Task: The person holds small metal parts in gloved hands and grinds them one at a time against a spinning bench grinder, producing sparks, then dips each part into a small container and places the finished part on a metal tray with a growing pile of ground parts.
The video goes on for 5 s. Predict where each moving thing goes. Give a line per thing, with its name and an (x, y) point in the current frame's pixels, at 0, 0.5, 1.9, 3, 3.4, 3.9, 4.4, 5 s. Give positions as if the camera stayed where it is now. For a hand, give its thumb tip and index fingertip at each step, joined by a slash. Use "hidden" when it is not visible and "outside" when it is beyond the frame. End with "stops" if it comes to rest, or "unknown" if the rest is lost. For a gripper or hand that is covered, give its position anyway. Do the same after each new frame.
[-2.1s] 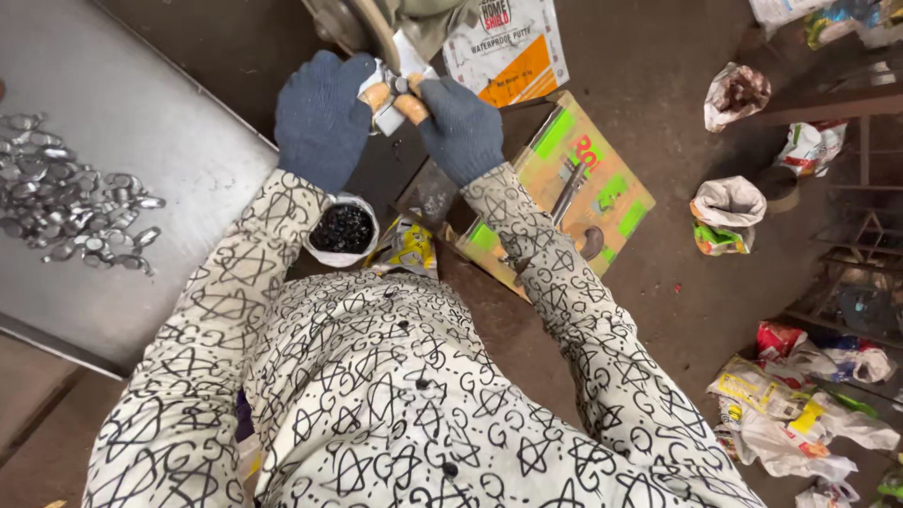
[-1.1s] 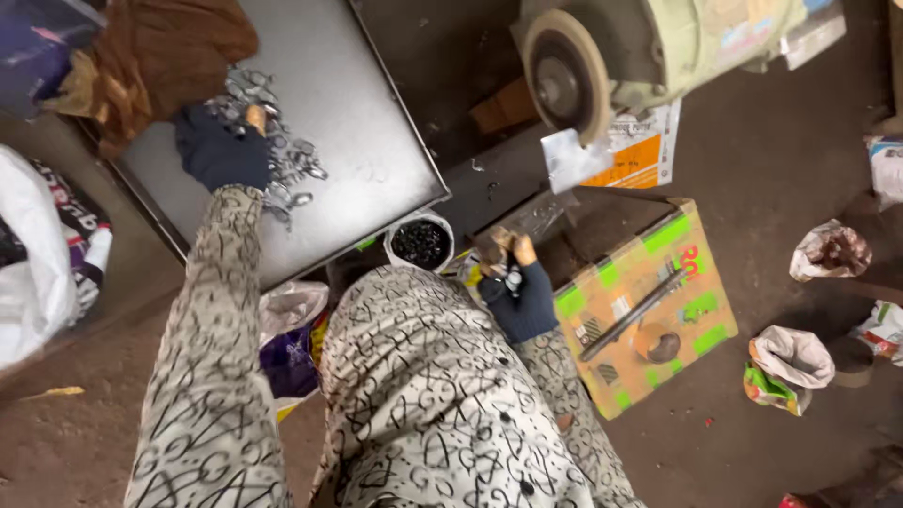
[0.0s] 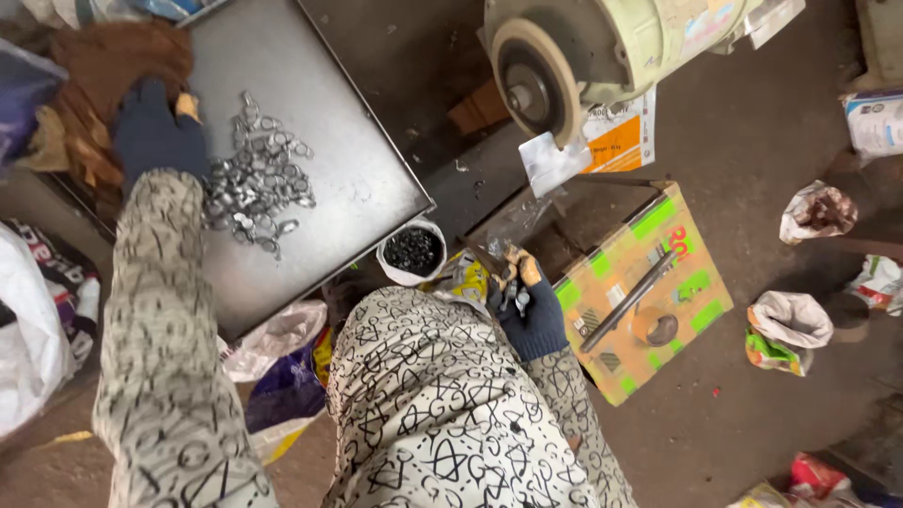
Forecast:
brown cloth: (116, 96) (142, 109) stops
handful of small metal parts: (514, 295) (496, 288) hidden hidden hidden hidden (505, 280) hidden
small metal part: hidden hidden hidden hidden (549, 168) (552, 148) hidden hidden
left hand: (191, 83)/(162, 62) (297, 65)/(292, 56) (517, 163)/(521, 138) (448, 228)/(454, 208) (534, 162)/(538, 136) (527, 153)/(533, 129) (329, 99)/(299, 36) (526, 218)/(551, 189)
right hand: (536, 265)/(514, 262) (506, 250)/(488, 252) (543, 162)/(551, 135) (457, 257)/(464, 221) (542, 181)/(560, 168) (554, 147)/(567, 135) (516, 248)/(491, 244) (524, 217)/(526, 202)

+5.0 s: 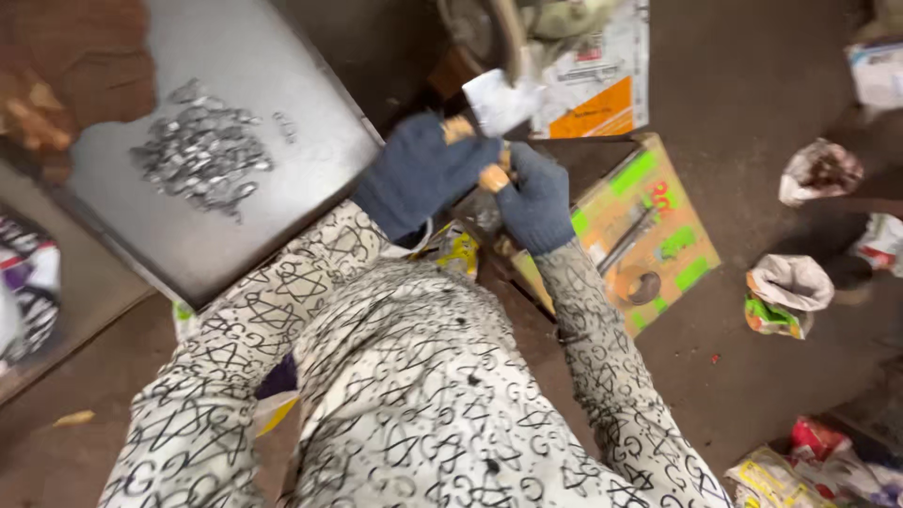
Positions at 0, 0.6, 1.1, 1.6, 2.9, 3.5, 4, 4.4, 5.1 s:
handful of small metal parts: hidden hidden (480, 226) hidden hidden hidden hidden hidden (455, 245)
small metal part: hidden hidden hidden (434, 158) (505, 94) hidden hidden hidden hidden
small metal part: (282, 127) (282, 127) (282, 127) (282, 127) (282, 127) (398, 113) (505, 101) (505, 99) hidden
left hand: (473, 163)/(496, 128) (479, 98)/(481, 72) (435, 137)/(406, 97) (432, 159)/(431, 133) (484, 100)/(487, 77) (329, 123)/(324, 91) (484, 97)/(493, 71) (478, 95)/(481, 66) (247, 50)/outside
right hand: (480, 167)/(482, 151) (490, 98)/(512, 76) (489, 174)/(468, 178) (438, 181)/(448, 155) (499, 99)/(519, 83) (432, 205)/(426, 195) (499, 113)/(516, 91) (501, 102)/(513, 82) (471, 197)/(450, 217)

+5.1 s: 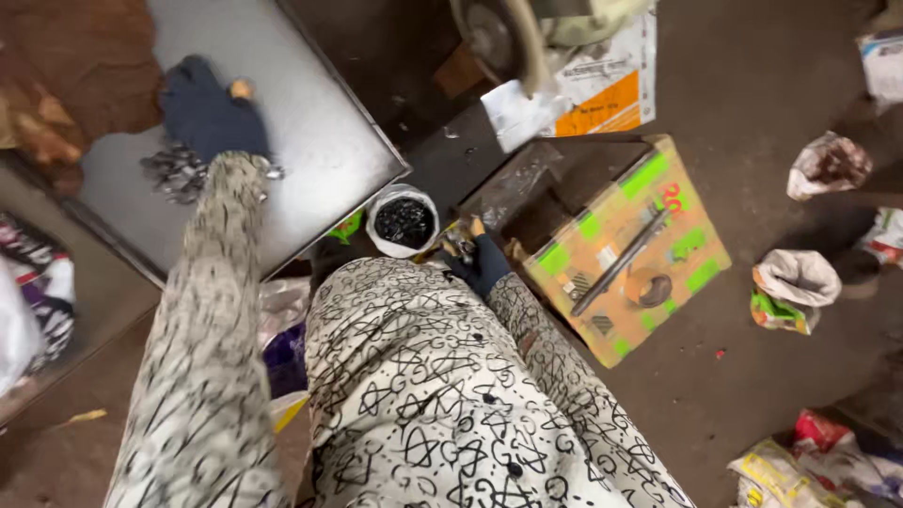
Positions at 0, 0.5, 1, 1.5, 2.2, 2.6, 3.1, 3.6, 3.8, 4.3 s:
small metal part: hidden (471, 168) (521, 104) hidden hidden hidden hidden hidden hidden hidden
small metal part: hidden hidden hidden hidden hidden hidden hidden hidden (438, 169) (525, 101)
left hand: (251, 58)/(179, 8) (472, 155)/(480, 133) (493, 101)/(493, 81) (499, 159)/(498, 137) (486, 155)/(515, 113) (492, 89)/(486, 77) (510, 150)/(522, 110) (330, 130)/(318, 106) (458, 160)/(450, 144) (518, 106)/(496, 85)
right hand: (479, 202)/(458, 223) (466, 185)/(479, 155) (504, 111)/(532, 95) (543, 134)/(537, 123) (493, 157)/(500, 138) (512, 107)/(536, 90) (561, 105)/(569, 100) (422, 208)/(422, 195) (444, 196)/(462, 174) (515, 105)/(537, 90)

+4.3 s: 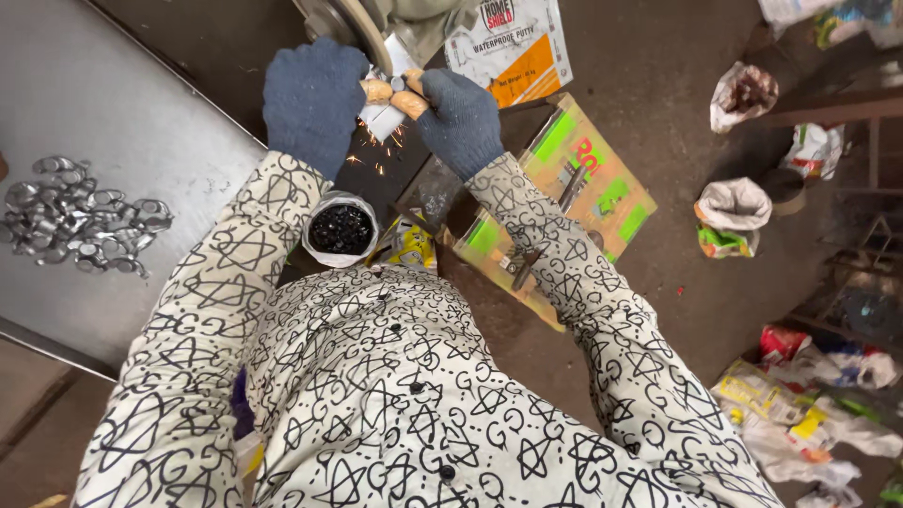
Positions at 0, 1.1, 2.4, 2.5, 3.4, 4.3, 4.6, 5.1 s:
small metal part: hidden hidden hidden hidden hidden hidden (359, 146) (394, 80)
left hand: (394, 89)/(366, 72) (250, 155)/(238, 133) (317, 209)/(291, 177) (177, 218)/(157, 182) (379, 82)/(351, 70) (145, 141)/(129, 118) (345, 125)/(351, 99) (390, 86)/(362, 64)
right hand: (382, 89)/(402, 70) (321, 213)/(321, 192) (400, 182)/(376, 193) (373, 210)/(373, 216) (372, 91)/(395, 75) (341, 207)/(335, 195) (366, 160)/(367, 132) (373, 90)/(395, 72)

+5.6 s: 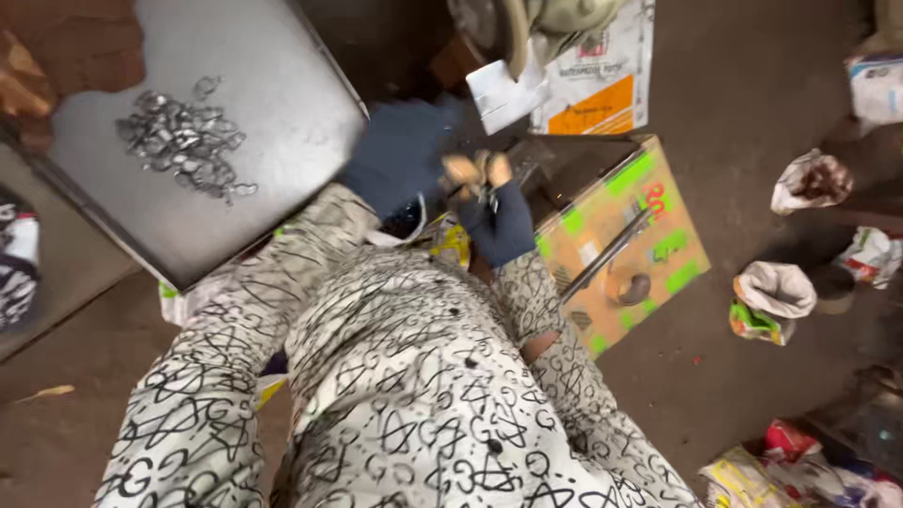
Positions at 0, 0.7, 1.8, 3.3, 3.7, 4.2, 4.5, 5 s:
handful of small metal parts: (485, 198) hidden (457, 232) hidden (478, 235) hidden hidden hidden
small metal part: (206, 89) (492, 123) hidden hidden hidden hidden hidden hidden
small metal part: hidden hidden hidden hidden hidden (436, 162) (507, 99) (511, 89)
left hand: (455, 164)/(459, 97) (486, 106)/(487, 88) (298, 91)/(242, 47) (490, 108)/(485, 84) (403, 111)/(364, 59) (434, 142)/(434, 119) (486, 95)/(491, 68) (492, 94)/(491, 78)
right hand: (482, 166)/(477, 149) (475, 133)/(498, 108) (466, 179)/(446, 179) (496, 103)/(520, 82) (488, 173)/(465, 181) (434, 176)/(443, 151) (501, 105)/(518, 98) (503, 93)/(526, 75)

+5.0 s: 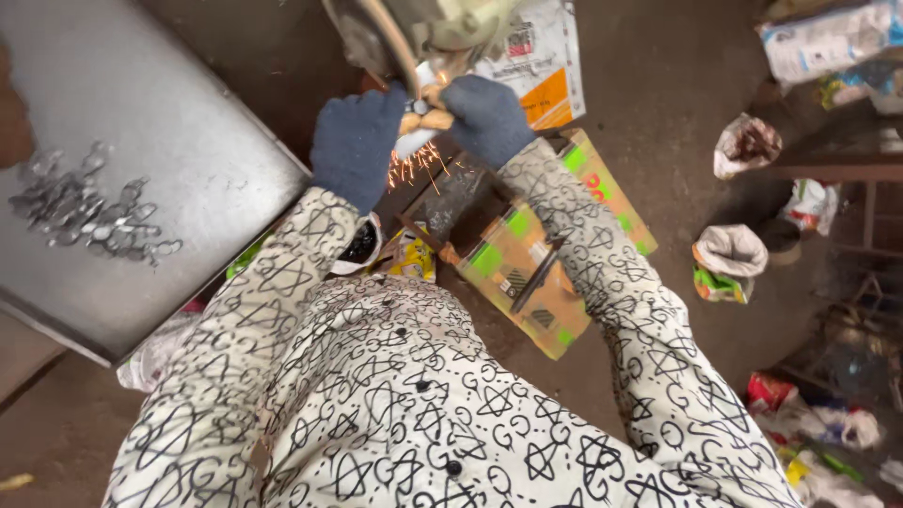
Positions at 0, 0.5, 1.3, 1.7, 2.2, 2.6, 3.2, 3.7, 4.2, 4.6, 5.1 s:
handful of small metal parts: hidden (392, 257) hidden hidden (388, 259) (395, 250) (409, 233) (420, 220) (392, 203) (464, 149) hidden
small metal part: hidden hidden hidden hidden hidden (310, 187) (417, 110) hidden hidden hidden hidden
small metal part: hidden hidden hidden hidden hidden (82, 164) (82, 164) (82, 164) (205, 149) (300, 137) (417, 123)
left hand: (403, 112)/(399, 97) (187, 109)/(131, 73) (385, 110)/(382, 91) (427, 127)/(416, 111) (110, 157)/(27, 124) (294, 178)/(308, 157) (392, 106)/(386, 92) (385, 182)/(379, 152) (336, 178)/(348, 137) (394, 146)/(418, 110) (400, 125)/(405, 96)
right hand: (409, 111)/(430, 90) (395, 215)/(373, 219) (409, 116)/(430, 102) (419, 123)/(406, 96) (384, 234)/(379, 232) (356, 225)/(345, 196) (400, 117)/(420, 97) (434, 170)/(412, 170) (363, 195)/(370, 172) (426, 129)/(440, 111) (405, 130)/(423, 103)

